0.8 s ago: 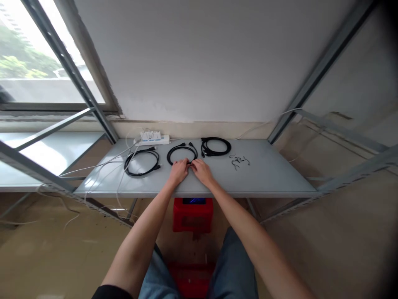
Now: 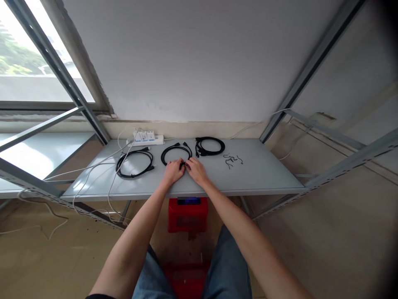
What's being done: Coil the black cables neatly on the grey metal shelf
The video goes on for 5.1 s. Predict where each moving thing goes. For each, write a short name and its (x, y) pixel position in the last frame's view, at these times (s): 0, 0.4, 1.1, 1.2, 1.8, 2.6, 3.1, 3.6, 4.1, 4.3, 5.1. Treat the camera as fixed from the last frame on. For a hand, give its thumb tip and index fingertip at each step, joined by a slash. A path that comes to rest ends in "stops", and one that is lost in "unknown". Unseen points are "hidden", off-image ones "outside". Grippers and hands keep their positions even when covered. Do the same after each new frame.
coiled black cable: (176, 155) (176, 155) (177, 155) (177, 155) (176, 155) (176, 154) (178, 154) (178, 152) (194, 129) (207, 134) (212, 112)
black twist tie: (184, 164) (185, 163) (184, 164) (184, 164) (184, 164) (214, 156) (239, 157) stops
left hand: (183, 166)/(183, 164) (183, 166)/(184, 164) (184, 165)/(186, 165) (184, 163)/(185, 165) (179, 160)/(179, 161) (186, 164)/(181, 166) (186, 165)/(182, 167) (185, 160)/(183, 162) (206, 133)/(201, 135) (219, 143)/(215, 143) (221, 111)/(216, 114)
right hand: (187, 165)/(185, 166) (188, 164)/(185, 165) (188, 165)/(185, 168) (188, 165)/(185, 168) (186, 165)/(185, 167) (216, 157)/(213, 160) (239, 158)/(238, 162) (247, 158)/(243, 159) stops

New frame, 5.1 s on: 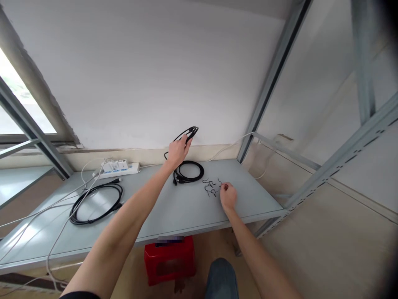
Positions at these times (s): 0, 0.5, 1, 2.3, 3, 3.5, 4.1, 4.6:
coiled black cable: (183, 140) (199, 129) (191, 171) (186, 169) stops
coiled black cable: (96, 203) (96, 203) (96, 203) (96, 204) (104, 206) (113, 209) (146, 204) (139, 201)
left hand: (191, 140)/(187, 142) (207, 132)/(201, 135) (196, 176)/(191, 177) (128, 196)/(126, 183) (128, 206)/(130, 201) (136, 211)/(135, 208) (118, 227)/(132, 221) (159, 207)/(155, 206)
right hand: (224, 185)/(221, 186) (224, 185)/(220, 186) (223, 186)/(220, 187) (225, 185)/(222, 185) (172, 200)/(168, 191) (173, 199)/(169, 188) (176, 195)/(174, 190) (176, 194)/(173, 191)

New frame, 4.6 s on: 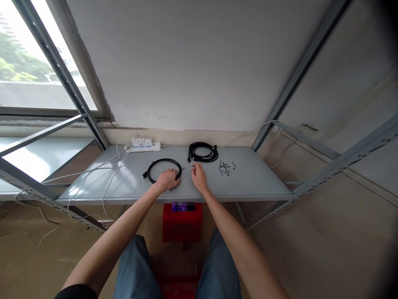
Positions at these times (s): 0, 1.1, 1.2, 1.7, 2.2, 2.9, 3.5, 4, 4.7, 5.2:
coiled black cable: (164, 171) (172, 165) stops
left hand: (180, 177)/(176, 177) (182, 178)/(182, 176) (182, 177)/(182, 176) (181, 177)/(182, 176) (182, 177)/(182, 176) (184, 176)/(185, 174) stops
right hand: (194, 169)/(191, 167) (188, 171)/(188, 176) (188, 172)/(188, 176) (188, 173)/(187, 175) (188, 171)/(187, 175) (189, 173)/(188, 175) (188, 170)/(186, 172) (189, 171)/(188, 174) (187, 170)/(186, 174) (185, 171)/(186, 172)

